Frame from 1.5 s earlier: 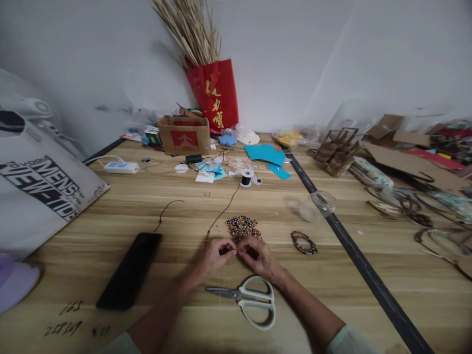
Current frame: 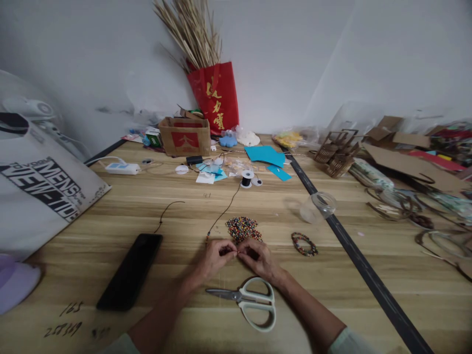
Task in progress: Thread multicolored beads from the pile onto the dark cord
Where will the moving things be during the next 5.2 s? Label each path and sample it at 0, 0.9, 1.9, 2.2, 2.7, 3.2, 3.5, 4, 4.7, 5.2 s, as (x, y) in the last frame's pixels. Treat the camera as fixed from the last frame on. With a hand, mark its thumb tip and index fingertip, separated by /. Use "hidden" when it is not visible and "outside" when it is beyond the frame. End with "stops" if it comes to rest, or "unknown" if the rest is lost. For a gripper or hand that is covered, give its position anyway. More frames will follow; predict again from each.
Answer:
left hand: (235, 254)/(237, 256) (234, 254)/(236, 254) (237, 253)/(236, 255) (235, 247)/(231, 248) (233, 242)/(228, 244) (232, 242)/(229, 245) (233, 243)/(229, 245) (226, 238)/(222, 240) (203, 236)/(202, 239) (239, 254)/(237, 257)
right hand: (239, 254)/(239, 256) (239, 254)/(238, 256) (241, 253)/(241, 256) (247, 244)/(245, 247) (240, 249)/(237, 250) (240, 247)/(234, 245) (238, 251)/(232, 249) (237, 255)/(231, 256) (238, 256)/(232, 255) (240, 255)/(236, 256)

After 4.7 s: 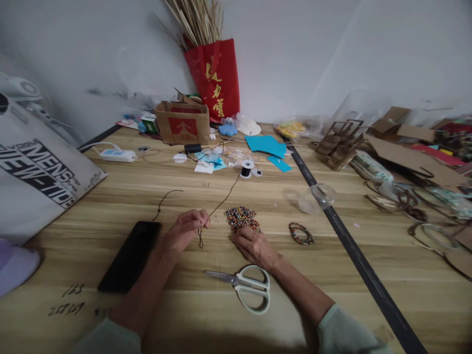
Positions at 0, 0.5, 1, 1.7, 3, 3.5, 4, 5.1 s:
left hand: (201, 224)/(201, 227) (237, 242)/(234, 245) (234, 240)/(233, 243) (234, 238)/(232, 240) (234, 239)/(233, 243) stops

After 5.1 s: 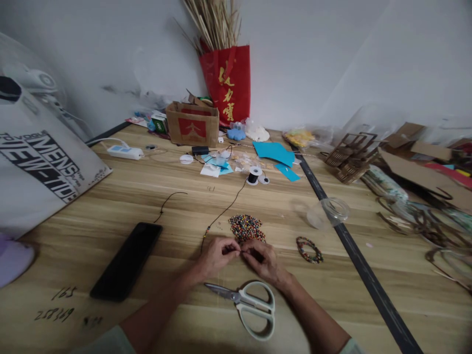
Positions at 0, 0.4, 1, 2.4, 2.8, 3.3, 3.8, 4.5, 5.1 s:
left hand: (238, 253)/(240, 255) (237, 253)/(239, 254) (237, 254)/(238, 255) (237, 254)/(238, 255) (238, 254)/(238, 256) (237, 256)/(241, 255) (239, 258)/(240, 252) (243, 257)/(242, 252) (240, 245)/(233, 245)
right hand: (244, 253)/(241, 255) (244, 254)/(242, 255) (244, 253)/(242, 254) (243, 255)/(241, 255) (243, 255)/(242, 256) (243, 255)/(243, 255) (242, 256)/(243, 256) (247, 255)/(241, 254) (256, 241)/(253, 242)

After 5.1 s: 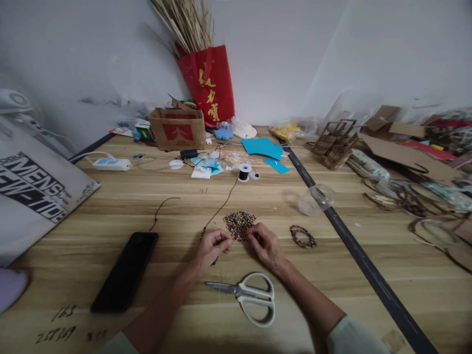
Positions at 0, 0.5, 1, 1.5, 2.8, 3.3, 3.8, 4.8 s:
left hand: (235, 241)/(229, 243) (233, 239)/(230, 241) (233, 238)/(229, 241) (233, 239)/(229, 241) (235, 249)/(235, 251) stops
right hand: (250, 235)/(247, 237) (245, 241)/(239, 241) (243, 241)/(238, 239) (242, 241)/(239, 243) (239, 250)/(241, 251) stops

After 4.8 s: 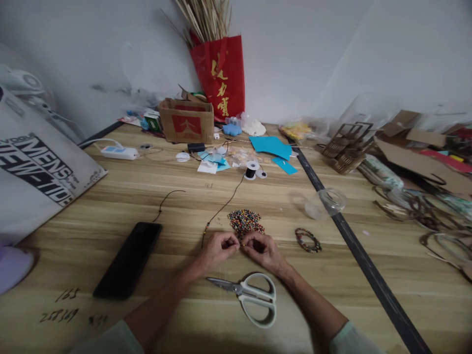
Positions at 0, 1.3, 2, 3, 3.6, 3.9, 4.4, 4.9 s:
right hand: (241, 248)/(243, 248) (242, 248)/(243, 249) (242, 248)/(243, 249) (241, 248)/(243, 249) (242, 248)/(244, 251) (245, 246)/(244, 250) (244, 250)/(243, 253) (260, 226)/(259, 232)

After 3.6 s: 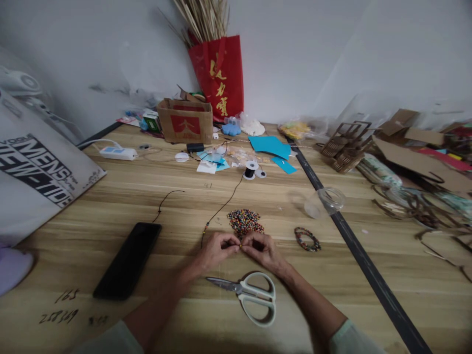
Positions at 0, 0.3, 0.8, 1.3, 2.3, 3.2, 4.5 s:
right hand: (242, 247)/(243, 251) (244, 245)/(244, 250) (243, 249)/(243, 253) (259, 226)/(259, 231) (253, 232)/(251, 233) (247, 236)/(245, 236) (242, 249)/(241, 251)

